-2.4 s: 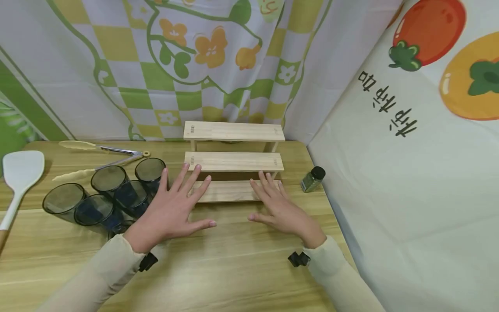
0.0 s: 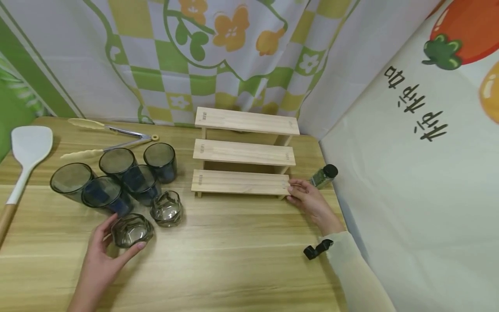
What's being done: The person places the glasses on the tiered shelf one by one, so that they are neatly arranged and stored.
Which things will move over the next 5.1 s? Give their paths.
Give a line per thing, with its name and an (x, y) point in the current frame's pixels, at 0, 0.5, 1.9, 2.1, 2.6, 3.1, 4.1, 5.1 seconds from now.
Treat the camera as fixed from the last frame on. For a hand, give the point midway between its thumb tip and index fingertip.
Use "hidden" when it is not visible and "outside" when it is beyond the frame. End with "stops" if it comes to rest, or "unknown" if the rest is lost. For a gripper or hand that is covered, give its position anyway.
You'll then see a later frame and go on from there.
short faceted smoky glass: (133, 231) (130, 235) (272, 121) (285, 111) stops
short faceted smoky glass: (166, 209) (166, 209) hidden hidden hidden hidden (171, 202) (175, 204)
left hand: (135, 226) (141, 226) (286, 115) (299, 104) (300, 103) (284, 99) (189, 199) (185, 205)

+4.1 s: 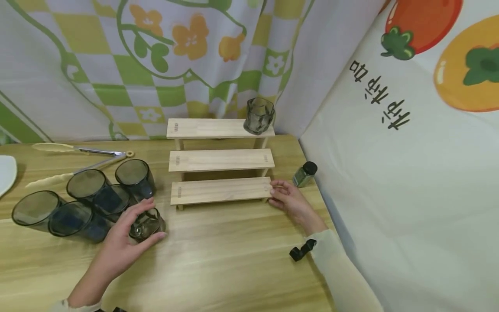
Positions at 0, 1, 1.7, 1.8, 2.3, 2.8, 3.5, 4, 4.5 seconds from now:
short faceted smoky glass: (147, 224) (153, 224) (154, 230) (154, 230) (154, 229) (161, 203) (181, 114) stops
left hand: (166, 218) (163, 225) (169, 223) (165, 222) (165, 224) (174, 198) (192, 102) (196, 105) (176, 89)

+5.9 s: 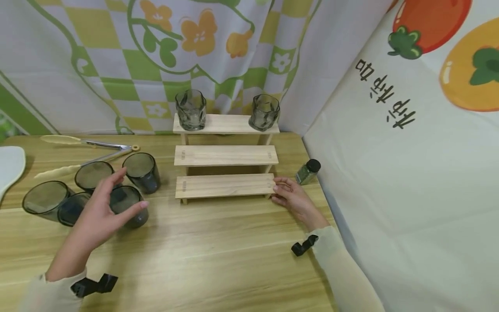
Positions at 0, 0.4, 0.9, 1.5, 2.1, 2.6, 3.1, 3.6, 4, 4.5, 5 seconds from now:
tall smoky blue tumbler: (129, 206) (137, 208) (143, 209) (144, 211) (147, 211) (204, 168) (258, 142) (261, 141) (265, 139) stops
left hand: (140, 184) (151, 190) (151, 195) (153, 202) (159, 204) (215, 163) (270, 135) (264, 138) (265, 137) (224, 150) (163, 154)

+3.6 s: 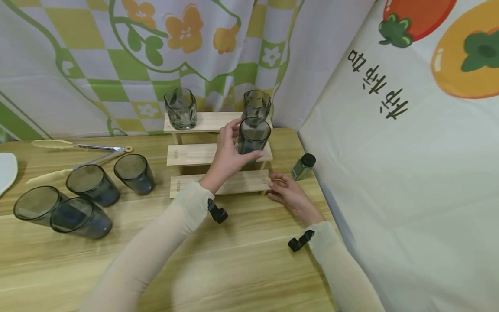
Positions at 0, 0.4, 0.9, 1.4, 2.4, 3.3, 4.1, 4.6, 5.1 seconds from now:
tall smoky blue tumbler: (135, 173) (135, 173) (135, 173) (135, 173) (137, 178) (139, 181) (152, 157) (179, 143) (180, 142)
left hand: (256, 135) (257, 134) (215, 148) (154, 155) (141, 165) (148, 170) (165, 146) (190, 131) (181, 137)

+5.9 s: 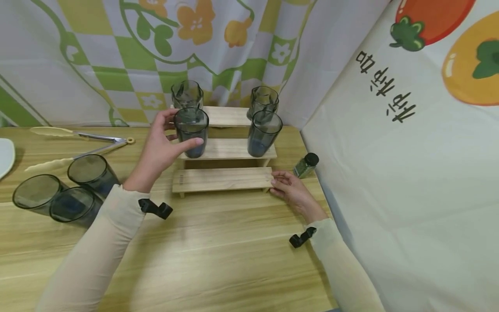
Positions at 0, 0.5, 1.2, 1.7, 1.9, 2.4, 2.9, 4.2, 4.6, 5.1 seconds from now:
tall smoky blue tumbler: (76, 206) (76, 206) (76, 206) (76, 206) (76, 206) (76, 206) (80, 209) (90, 214) (92, 214) (152, 191)
left hand: (195, 125) (195, 124) (194, 122) (151, 135) (98, 158) (65, 191) (79, 199) (98, 204) (104, 208) (165, 188)

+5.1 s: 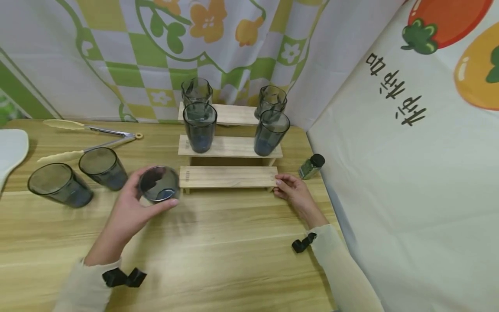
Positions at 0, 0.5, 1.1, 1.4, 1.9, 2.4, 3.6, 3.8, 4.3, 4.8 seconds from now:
tall smoky blue tumbler: (160, 185) (256, 165) (265, 166) stops
tall smoky blue tumbler: (103, 168) (103, 168) (103, 168) (103, 168) (103, 168) (103, 168) (121, 173) (120, 174) (120, 175) (141, 181)
left hand: (173, 183) (265, 162) (270, 161) (268, 164) (261, 167) (154, 162) (128, 160) (127, 162) (128, 168) (154, 177)

